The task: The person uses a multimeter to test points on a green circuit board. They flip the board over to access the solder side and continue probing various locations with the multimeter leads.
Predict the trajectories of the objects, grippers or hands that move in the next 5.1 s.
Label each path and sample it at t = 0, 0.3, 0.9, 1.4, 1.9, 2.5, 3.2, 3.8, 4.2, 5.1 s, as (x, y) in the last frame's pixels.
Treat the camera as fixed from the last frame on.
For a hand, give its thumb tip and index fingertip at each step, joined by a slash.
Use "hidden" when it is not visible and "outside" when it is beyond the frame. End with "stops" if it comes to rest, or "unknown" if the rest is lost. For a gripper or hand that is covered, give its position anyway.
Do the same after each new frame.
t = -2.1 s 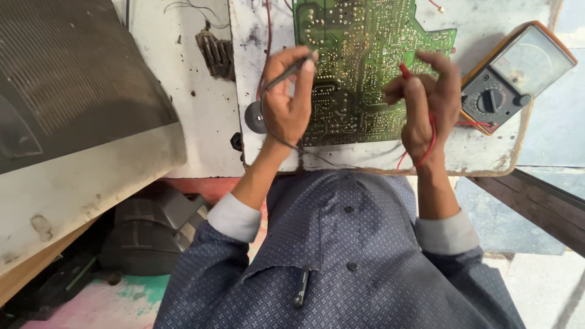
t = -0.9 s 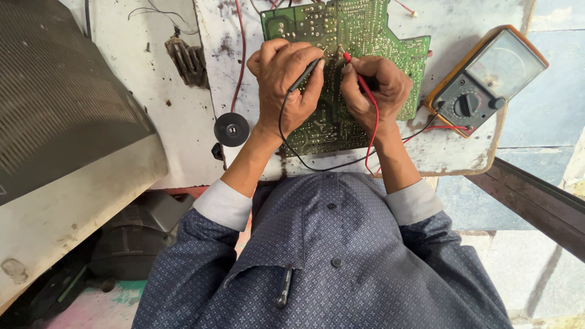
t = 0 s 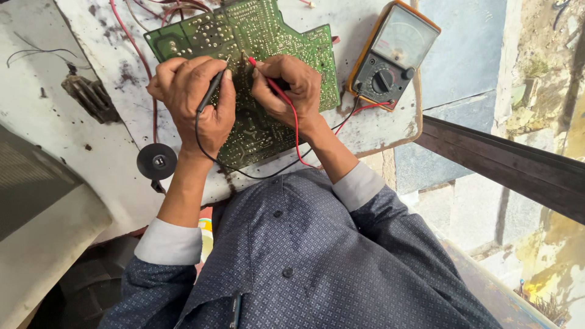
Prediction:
red multimeter probe: (266, 78) (266, 77) (266, 78) (264, 84) (263, 86) (264, 84) (261, 84) (264, 69) (255, 62) (246, 65)
left hand: (231, 74)/(224, 66) (231, 73)/(223, 67) (228, 74)/(221, 66) (225, 80)/(216, 72) (226, 79)/(217, 71) (226, 79)/(217, 70) (220, 79)/(210, 71) (222, 71)/(211, 59) (219, 67)/(208, 55) (217, 67)/(212, 59)
right hand: (257, 68)/(271, 75) (256, 71)/(269, 76) (255, 67)/(269, 78) (254, 74)/(266, 80) (252, 74)/(267, 84) (253, 74)/(266, 82) (252, 74)/(261, 80) (255, 63)/(265, 67) (245, 56)/(256, 61) (240, 64)/(248, 65)

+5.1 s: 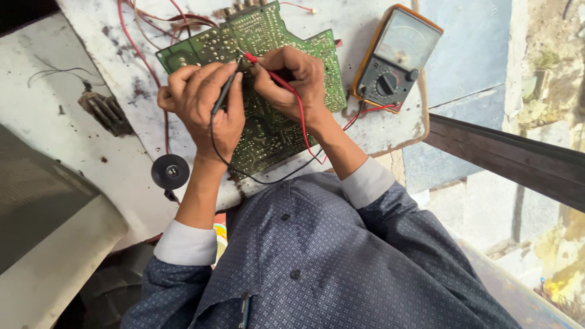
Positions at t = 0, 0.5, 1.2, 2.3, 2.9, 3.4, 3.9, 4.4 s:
black multimeter probe: (224, 92) (228, 93) (228, 91) (228, 97) (188, 143) (205, 142) (222, 107) (226, 111)
red multimeter probe: (267, 71) (272, 73) (270, 71) (270, 78) (377, 84) (314, 127) (282, 97) (277, 103)
green circuit board: (257, 88) (257, 88) (257, 88) (257, 88) (247, 98) (241, 96) stops
left hand: (239, 74)/(234, 67) (242, 76)/(233, 65) (239, 73)/(234, 64) (241, 81)/(232, 70) (203, 130)/(193, 122) (219, 131)/(212, 122) (236, 96)/(229, 85) (239, 101)/(233, 92)
right hand: (261, 70)/(269, 71) (261, 66)/(270, 69) (259, 72)/(268, 73) (261, 71)/(271, 74) (387, 85)/(380, 89) (306, 122)/(307, 121) (272, 93)/(277, 90) (271, 94)/(278, 97)

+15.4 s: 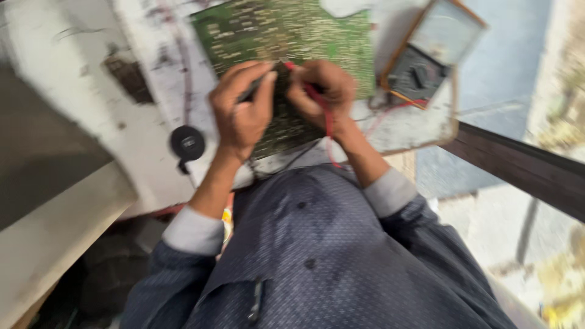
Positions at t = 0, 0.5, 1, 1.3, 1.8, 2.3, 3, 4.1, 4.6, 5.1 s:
black multimeter probe: (257, 86) (253, 112) (230, 137) (231, 130) (253, 123) (254, 117) (255, 123) (257, 121) (267, 134) (260, 123)
red multimeter probe: (304, 83) (328, 102) (326, 145) (317, 137) (321, 122) (338, 121) (340, 116) (335, 116) stops
left hand: (270, 73)/(267, 66) (265, 100)/(260, 90) (243, 128)/(237, 118) (244, 120)/(238, 111) (266, 112)/(260, 103) (268, 110)/(265, 101) (268, 118)/(267, 110) (269, 116)/(267, 107) (277, 126)/(275, 114) (272, 113)/(267, 100)
right hand: (295, 77)/(305, 78) (316, 95)/(323, 99) (314, 141)/(311, 137) (305, 132)/(305, 128) (313, 118)/(315, 116) (329, 113)/(334, 110) (331, 107)/(337, 106) stops

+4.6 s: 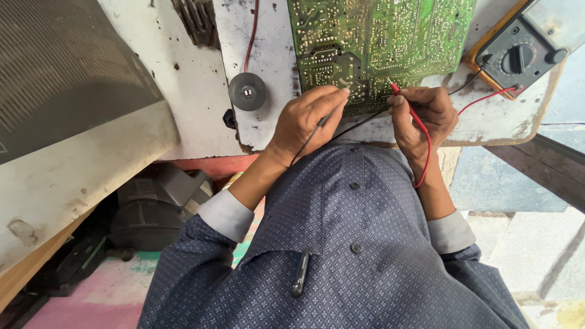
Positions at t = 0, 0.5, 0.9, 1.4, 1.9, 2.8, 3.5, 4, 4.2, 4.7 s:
black multimeter probe: (331, 111) (328, 98) (327, 85) (321, 81) (320, 84) (311, 84) (319, 80) (306, 85) (306, 88) (270, 51)
red multimeter probe: (408, 105) (408, 104) (406, 103) (393, 41) (392, 46) (399, 45) (371, 30) (355, 30) (389, 35) (398, 33)
green circuit board: (372, 34) (372, 34) (372, 34) (372, 34) (372, 34) (372, 34) (372, 34) (372, 34) (372, 34) (361, 9)
left hand: (343, 104)/(345, 90) (343, 89)/(342, 73) (340, 76)/(341, 64) (336, 74)/(336, 64) (334, 79)/(336, 68) (327, 76)/(328, 67) (336, 72)/(334, 65) (327, 76)/(327, 70) (321, 71)/(317, 62) (290, 31)/(284, 22)
right hand: (401, 94)/(409, 100) (401, 94)/(408, 97) (400, 93)/(406, 95) (386, 33)/(399, 34) (387, 34)/(396, 41) (387, 25)/(394, 20) (362, 19)/(370, 20) (348, 25)/(362, 27) (378, 20)/(386, 18) (391, 17)/(397, 19)

